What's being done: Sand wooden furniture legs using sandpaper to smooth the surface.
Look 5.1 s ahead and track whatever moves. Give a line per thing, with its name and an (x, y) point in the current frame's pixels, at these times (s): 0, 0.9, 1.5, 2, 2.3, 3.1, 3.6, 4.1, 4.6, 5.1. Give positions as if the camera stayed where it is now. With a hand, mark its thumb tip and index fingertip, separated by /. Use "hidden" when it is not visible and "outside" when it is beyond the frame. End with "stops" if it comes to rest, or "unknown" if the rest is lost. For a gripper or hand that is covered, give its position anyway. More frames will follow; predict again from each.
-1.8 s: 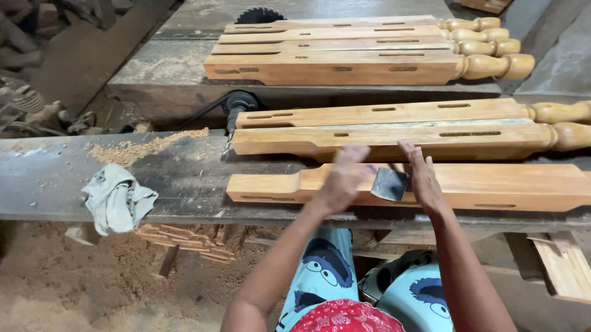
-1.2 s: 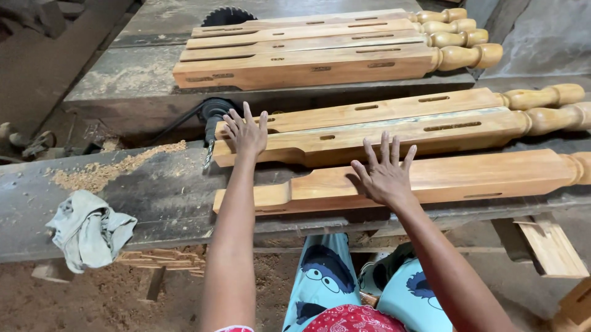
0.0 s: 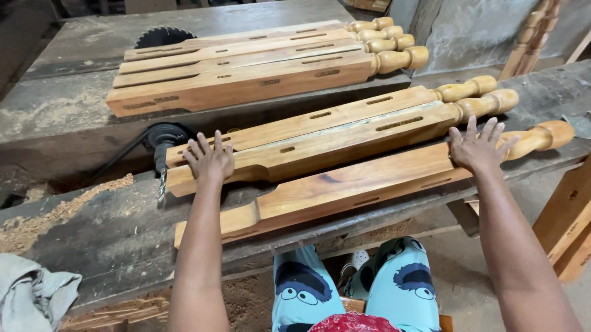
right hand: (452, 130)/(473, 115) (359, 162)/(357, 163) (426, 134)/(445, 127) (247, 188)/(268, 190) (284, 174)/(300, 188) (355, 161)/(362, 166) (229, 211)/(245, 214) (221, 200)/(232, 199) (263, 190)/(272, 182) (457, 131)/(456, 146)

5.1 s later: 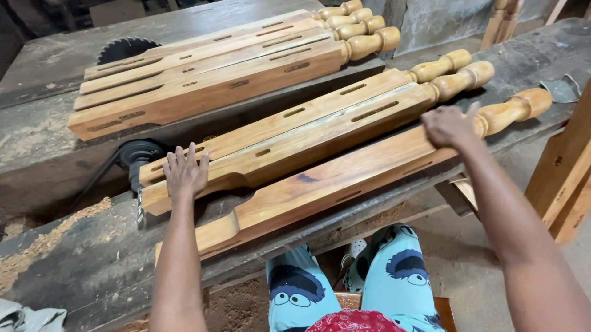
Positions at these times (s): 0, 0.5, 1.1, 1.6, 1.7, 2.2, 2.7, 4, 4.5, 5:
left hand: (207, 153)/(190, 142) (208, 153)/(190, 142) (208, 151)/(190, 141) (206, 151)/(189, 140) (206, 152)/(189, 141) (206, 151)/(188, 141) (204, 150)/(189, 139) (199, 152)/(184, 141) (203, 150)/(187, 141) (288, 196)/(281, 180)
right hand: (429, 115)/(430, 130) (386, 131)/(388, 134) (436, 109)/(438, 113) (449, 107)/(448, 113) (451, 110)/(451, 114) (290, 168)/(308, 184) (256, 195)/(257, 182) (264, 183)/(269, 171) (429, 112)/(432, 124) (389, 129)/(396, 147)

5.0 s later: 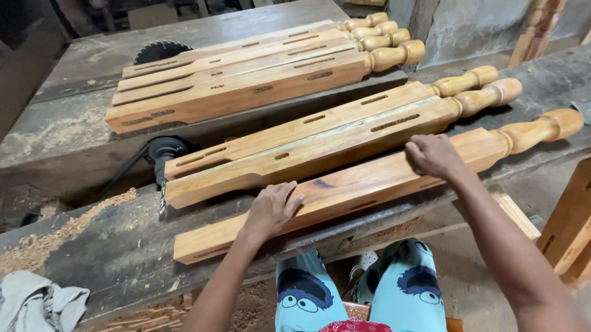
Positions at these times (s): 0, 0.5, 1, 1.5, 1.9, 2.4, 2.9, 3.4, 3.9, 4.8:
wooden furniture leg with turned end: (371, 186) (368, 185) (364, 187) (366, 185) (377, 191) (378, 198) (372, 186) (364, 183) (366, 191) (361, 184)
folded dark gray sandpaper: hidden hidden hidden (386, 173) (397, 187) (401, 198) (389, 178) (382, 171) (382, 175) (373, 152)
left hand: (303, 201)/(297, 185) (323, 195)/(304, 180) (326, 212)/(326, 185) (327, 219)/(307, 179) (329, 237)/(307, 197) (318, 250)/(295, 212) (305, 232)/(279, 191) (300, 231)/(277, 181) (306, 230)/(280, 191) (326, 220)/(309, 186)
right hand: (409, 141)/(415, 159) (372, 156)/(382, 166) (373, 152)/(380, 164) (380, 153)/(388, 160) (394, 171)/(397, 173) (402, 183)/(403, 183) (386, 157)/(391, 160) (375, 151)/(385, 160) (376, 155)/(385, 162) (364, 137)/(369, 139)

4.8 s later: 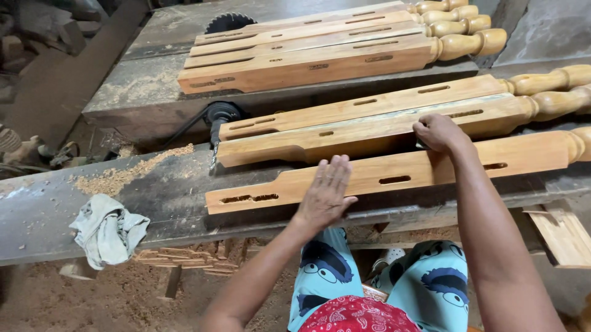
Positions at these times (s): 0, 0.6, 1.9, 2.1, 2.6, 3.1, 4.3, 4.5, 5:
wooden furniture leg with turned end: (402, 172) (402, 170) (407, 181) (406, 182) (406, 165) (413, 172) (417, 177) (420, 179) (415, 174)
folded dark gray sandpaper: (421, 142) (424, 138) (429, 163) (430, 169) (427, 152) (444, 171) (450, 184) (458, 172) hidden
left hand: (358, 200)/(349, 163) (383, 201)/(390, 171) (323, 211)/(311, 175) (325, 214)/(315, 167) (325, 195)/(310, 149) (328, 204)/(311, 167) (333, 211)/(315, 163) (335, 183)/(321, 157) (380, 199)/(364, 153)
right hand: (415, 124)/(419, 128) (417, 120)/(422, 127) (430, 135)/(435, 140) (431, 143)/(436, 147) (428, 124)/(433, 128) (445, 150)/(444, 151) (472, 156)/(458, 162) (460, 145)/(465, 150) (431, 137)/(439, 154)

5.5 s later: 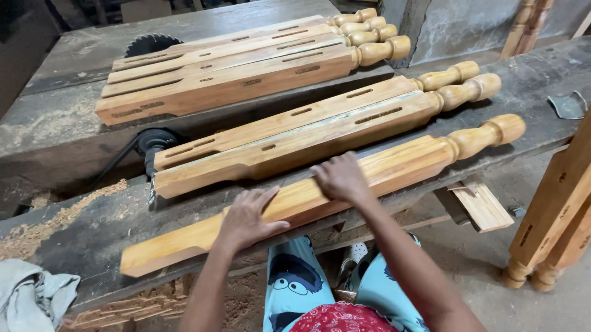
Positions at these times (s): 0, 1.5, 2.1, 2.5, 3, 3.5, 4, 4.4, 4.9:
folded dark gray sandpaper: hidden (408, 160) (388, 175) hidden hidden hidden (415, 160) (322, 196) (415, 158)
left hand: (289, 229)/(277, 187) (255, 190)/(252, 193) stops
right hand: (309, 170)/(323, 176) (426, 179)/(411, 145) (395, 186)/(381, 165) (352, 192)/(347, 179) (398, 174)/(390, 170) (304, 214)/(298, 206) (410, 164)/(404, 157) (311, 208)/(310, 196) (412, 162)/(410, 153)

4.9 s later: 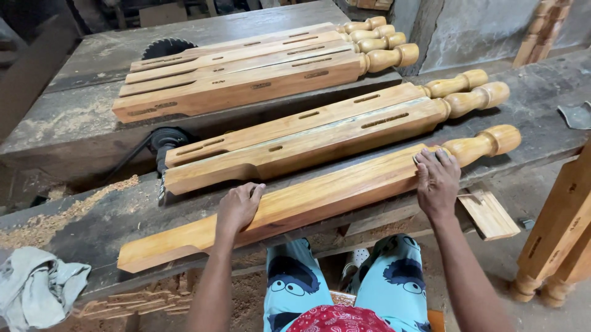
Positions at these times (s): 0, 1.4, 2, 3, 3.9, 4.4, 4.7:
folded dark gray sandpaper: (423, 160) hidden (322, 184) (310, 194) hidden hidden hidden
right hand: (420, 163)/(418, 155) (348, 191)/(345, 189) (313, 193)/(312, 178) (301, 200)/(297, 189) (318, 184)/(318, 173) (339, 176)/(340, 166) (361, 171)/(360, 162)

